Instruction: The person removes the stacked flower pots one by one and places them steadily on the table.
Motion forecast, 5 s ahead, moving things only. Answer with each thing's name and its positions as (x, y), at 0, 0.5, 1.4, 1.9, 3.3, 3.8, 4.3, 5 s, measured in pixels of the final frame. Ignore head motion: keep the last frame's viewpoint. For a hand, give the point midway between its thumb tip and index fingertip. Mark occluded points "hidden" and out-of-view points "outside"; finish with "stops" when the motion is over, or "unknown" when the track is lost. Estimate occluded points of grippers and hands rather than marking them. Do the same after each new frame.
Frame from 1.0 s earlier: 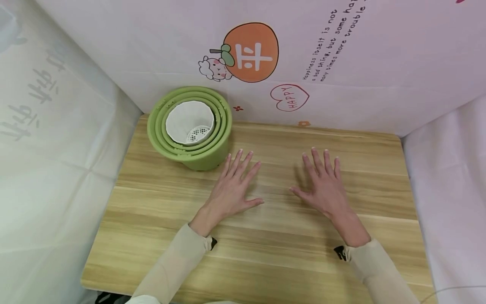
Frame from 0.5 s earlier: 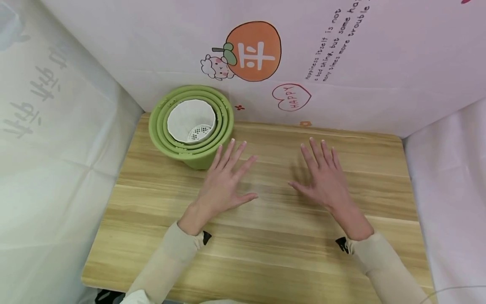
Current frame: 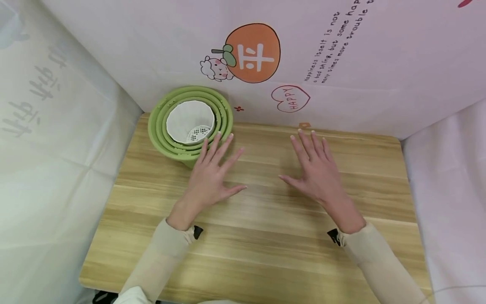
left hand: (249, 168) (229, 157) (200, 147) (193, 141) (183, 128) unknown
right hand: (291, 157) (279, 147) (256, 143) (242, 139) (215, 137) (208, 139) (207, 143) (209, 144)

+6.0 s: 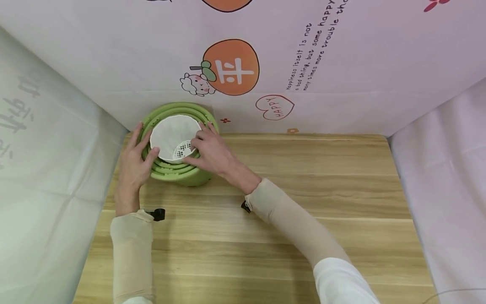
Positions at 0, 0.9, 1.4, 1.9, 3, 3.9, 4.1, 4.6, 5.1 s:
white plastic flower pot: (175, 139) (174, 138) (171, 135) (169, 133) (165, 126) (179, 118) (187, 117) (203, 110) (223, 110)
left hand: (158, 138) (159, 149) (158, 148) (156, 149) stops
right hand: (193, 156) (192, 154) (188, 152) (187, 150) (183, 140) (198, 134) (205, 133) (221, 128) (240, 126)

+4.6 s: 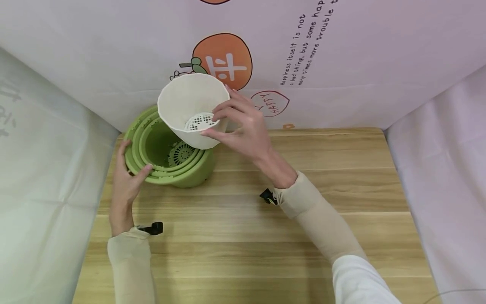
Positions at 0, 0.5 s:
white plastic flower pot: (194, 110) (215, 108)
right hand: (214, 128) (233, 125)

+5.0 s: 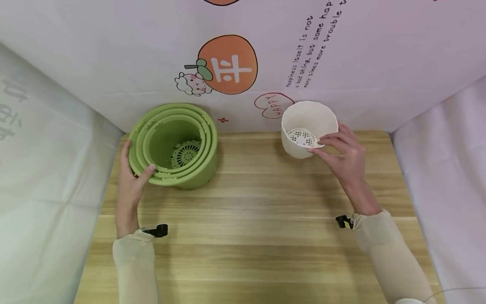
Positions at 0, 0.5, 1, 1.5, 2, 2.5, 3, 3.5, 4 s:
white plastic flower pot: (308, 128) (315, 130) (320, 135) (331, 135) (339, 137) (345, 138) (349, 139) (355, 136) (358, 137)
right hand: (321, 147) (327, 148) (331, 150) (341, 150) (349, 150) (353, 152) (358, 152) (362, 151) (364, 152)

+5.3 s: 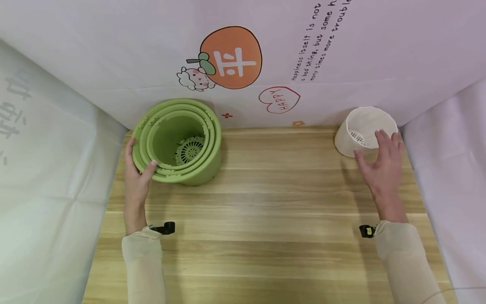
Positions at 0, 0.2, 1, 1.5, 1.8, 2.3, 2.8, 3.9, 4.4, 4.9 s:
right hand: (371, 143) (368, 145) (340, 141) (324, 137) (318, 138) (307, 140) (293, 139) (272, 140) (257, 141) (245, 143)

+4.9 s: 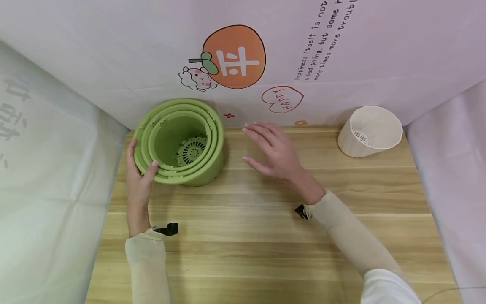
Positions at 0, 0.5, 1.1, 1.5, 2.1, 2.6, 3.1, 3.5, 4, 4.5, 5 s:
right hand: (248, 143) (236, 145) (222, 146) (217, 148) (209, 155) (207, 159) (202, 164) (199, 164) (199, 161) stops

